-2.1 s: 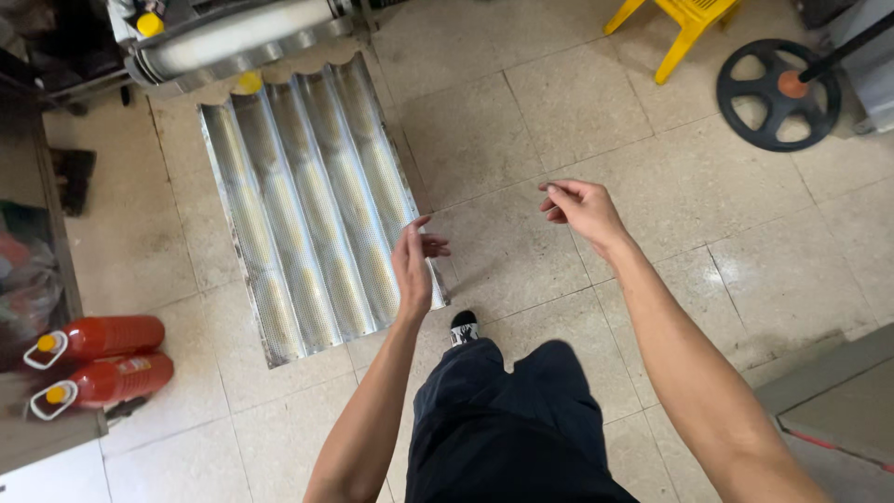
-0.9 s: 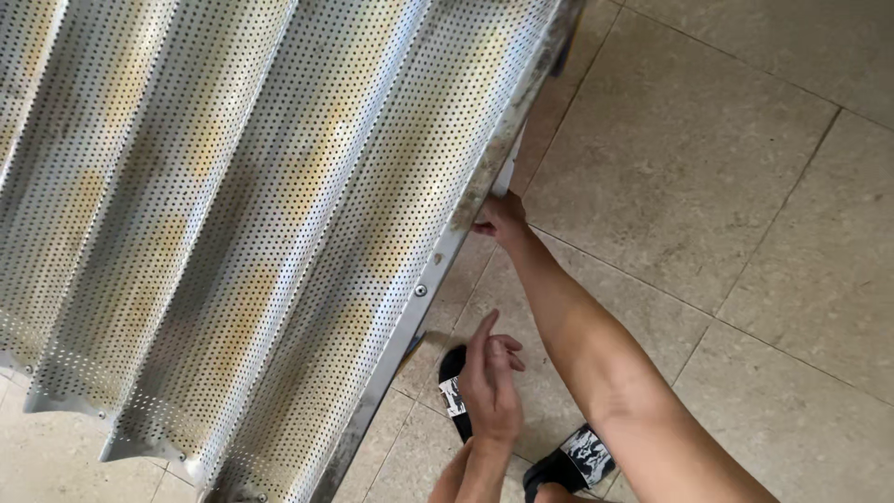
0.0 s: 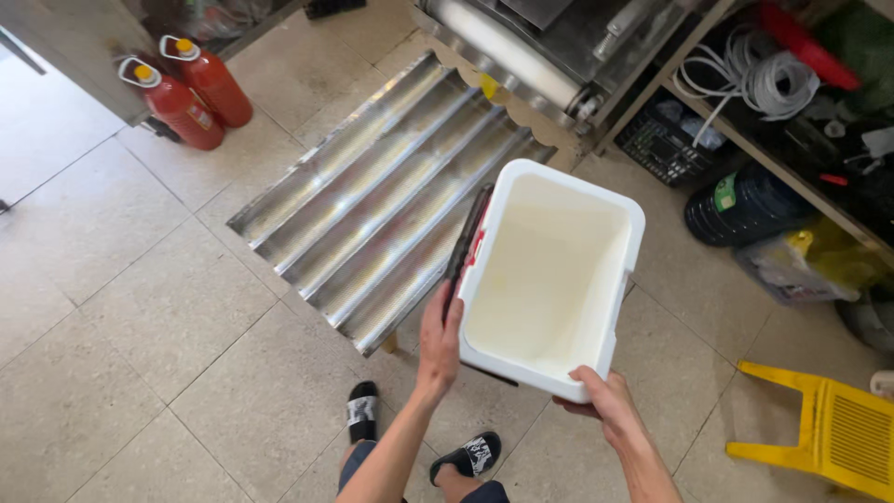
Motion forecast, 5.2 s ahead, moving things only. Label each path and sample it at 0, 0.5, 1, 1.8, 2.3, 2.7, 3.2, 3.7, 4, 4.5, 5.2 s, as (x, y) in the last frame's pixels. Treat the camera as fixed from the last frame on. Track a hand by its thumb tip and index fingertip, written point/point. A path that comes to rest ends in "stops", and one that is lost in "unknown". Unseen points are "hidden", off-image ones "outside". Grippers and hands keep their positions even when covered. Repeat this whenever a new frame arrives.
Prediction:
red and white cooler box: (545, 279) (348, 184) (313, 147) (332, 115) (352, 115) (377, 104) (399, 49) (446, 48) (453, 84) outside hidden
left hand: (460, 303)/(447, 283) (40, 287)/(82, 273) (50, 101)/(82, 109) (125, 7)/(150, 24) outside/(185, 2) outside/(291, 2) (351, 60)/(364, 79) (372, 43)/(384, 68) (386, 20)/(398, 41) outside outside
right hand: (576, 373)/(570, 370) (392, 261)/(390, 269) (360, 202)/(358, 214) (350, 203)/(350, 224) (351, 194)/(354, 211) (362, 199)/(384, 214) (450, 166)/(478, 174) (509, 171)/(546, 167) (517, 143)/(550, 144) outside outside

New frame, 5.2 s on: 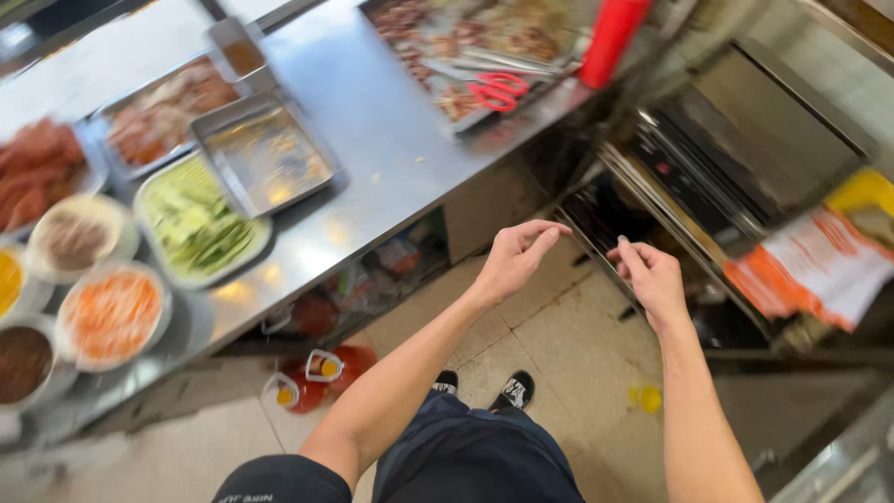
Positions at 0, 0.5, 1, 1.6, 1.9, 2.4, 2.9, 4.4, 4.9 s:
left hand: (553, 234)/(564, 232) (315, 377)/(321, 363) outside outside outside unknown
right hand: (622, 244)/(611, 259) (404, 244)/(432, 263) outside outside outside outside unknown

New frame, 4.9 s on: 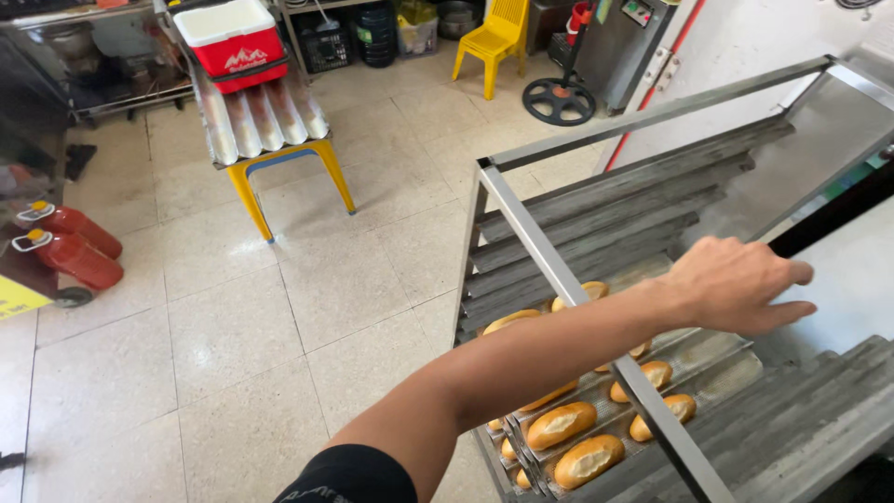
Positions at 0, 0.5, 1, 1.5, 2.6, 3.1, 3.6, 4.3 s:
dark plaid cloth: hidden hidden (332, 88) (339, 42) outside outside outside outside
left hand: (807, 314)/(799, 287) (524, 161)/(541, 139) (277, 102)/(280, 94) (344, 67)/(318, 38) outside outside outside outside

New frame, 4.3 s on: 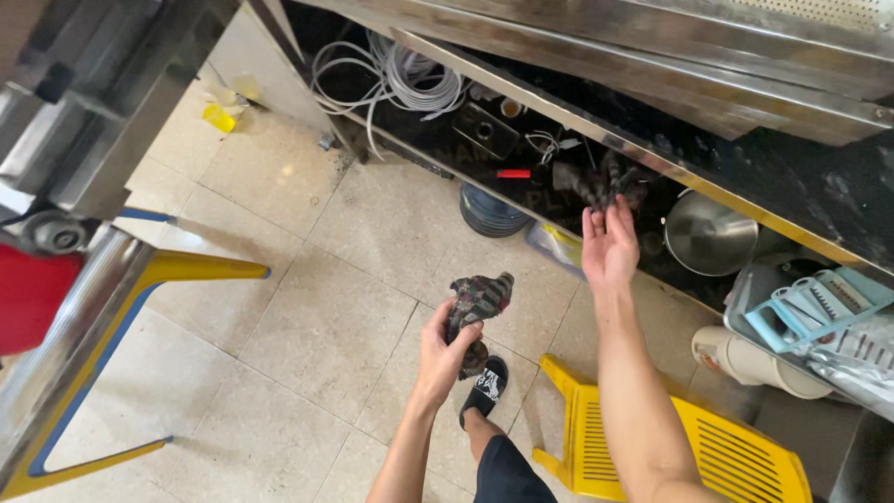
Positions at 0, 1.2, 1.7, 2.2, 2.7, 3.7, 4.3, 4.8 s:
dark plaid cloth: (478, 310) outside outside outside outside outside outside outside
dark plaid cloth: (601, 183) outside outside outside outside outside outside outside
left hand: (477, 327)/(471, 303) outside outside outside outside outside outside outside
right hand: (613, 213)/(620, 196) outside outside outside outside outside outside outside

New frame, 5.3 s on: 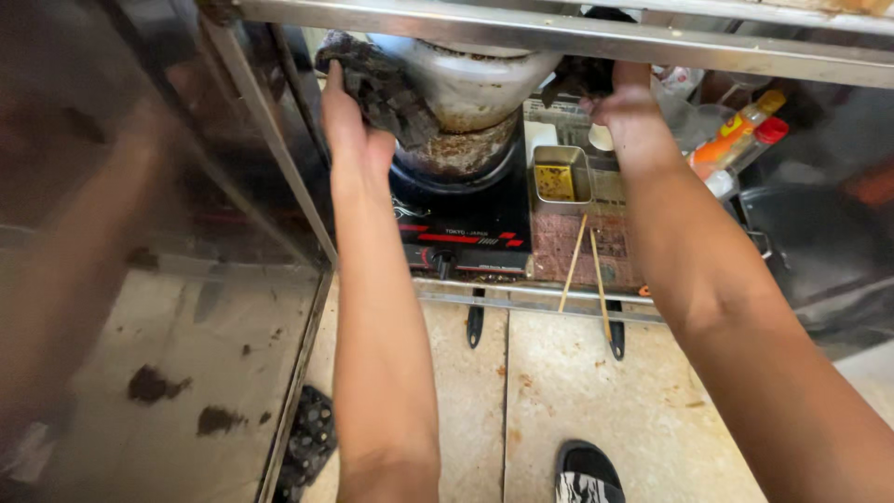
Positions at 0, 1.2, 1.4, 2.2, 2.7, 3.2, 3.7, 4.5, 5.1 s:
dark plaid cloth: (380, 87) (412, 118) (423, 138) (490, 224) (511, 366) (485, 448) (467, 438) (470, 398) (489, 407)
dark plaid cloth: (584, 73) (637, 101) (650, 119) hidden hidden hidden hidden (724, 407) (621, 415)
aluminium steamer pot: (468, 98) (523, 128) (541, 133) (652, 236) (691, 388) (634, 448) (614, 428) (623, 431) (623, 431)
aluminium pot lid: hidden (572, 62) (588, 70) (755, 187) (796, 386) (695, 441) (659, 426) (605, 431) (625, 449)
left hand: (337, 68)/(364, 54) (384, 68)/(400, 65) (402, 90)/(415, 86) (494, 182)/(518, 182) (524, 341)/(549, 333) (490, 428)/(510, 421) (472, 422)/(488, 420) (495, 412)/(490, 380) (520, 423)/(509, 375)
right hand: (628, 26)/(600, 37) (662, 46)/(635, 36) (672, 75)/(654, 57) (879, 213)/(806, 180) outside/(848, 346) (839, 445)/(733, 410) (751, 424)/(705, 404) (749, 393)/(739, 369) outside/(612, 452)

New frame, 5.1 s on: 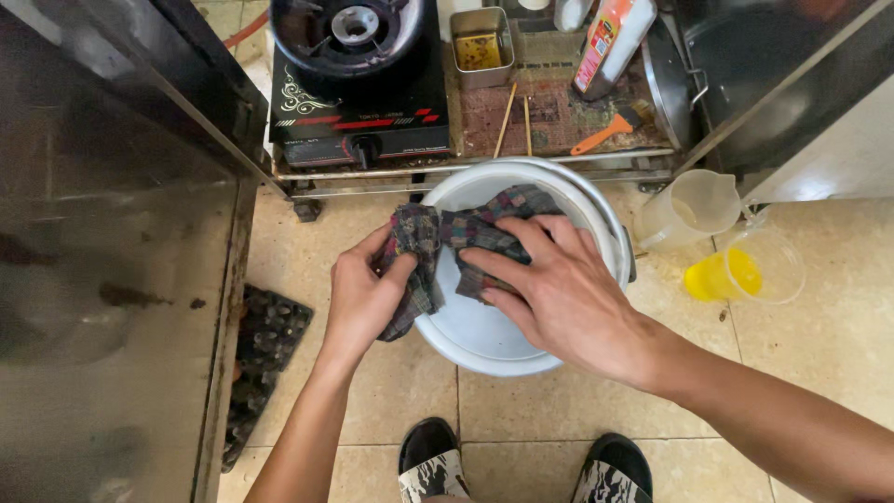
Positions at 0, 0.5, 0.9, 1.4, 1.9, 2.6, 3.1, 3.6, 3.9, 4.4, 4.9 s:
dark plaid cloth: (409, 265) (329, 225) (355, 209) (383, 169) (558, 38) (633, 82) hidden hidden hidden hidden hidden
dark plaid cloth: (503, 235) (545, 142) (522, 37) (554, 34) (606, 46) (763, 51) hidden hidden hidden hidden hidden
aluminium pot lid: (514, 268) (506, 181) (504, 78) stops
left hand: (409, 257)/(402, 220) (315, 213)/(319, 185) (334, 192)/(341, 169) (369, 146)/(377, 120) (559, 17)/outside outside unknown
right hand: (490, 297)/(466, 251) (531, 174)/(533, 111) (512, 54)/(525, 9) (554, 27)/outside (575, 87)/outside outside unknown

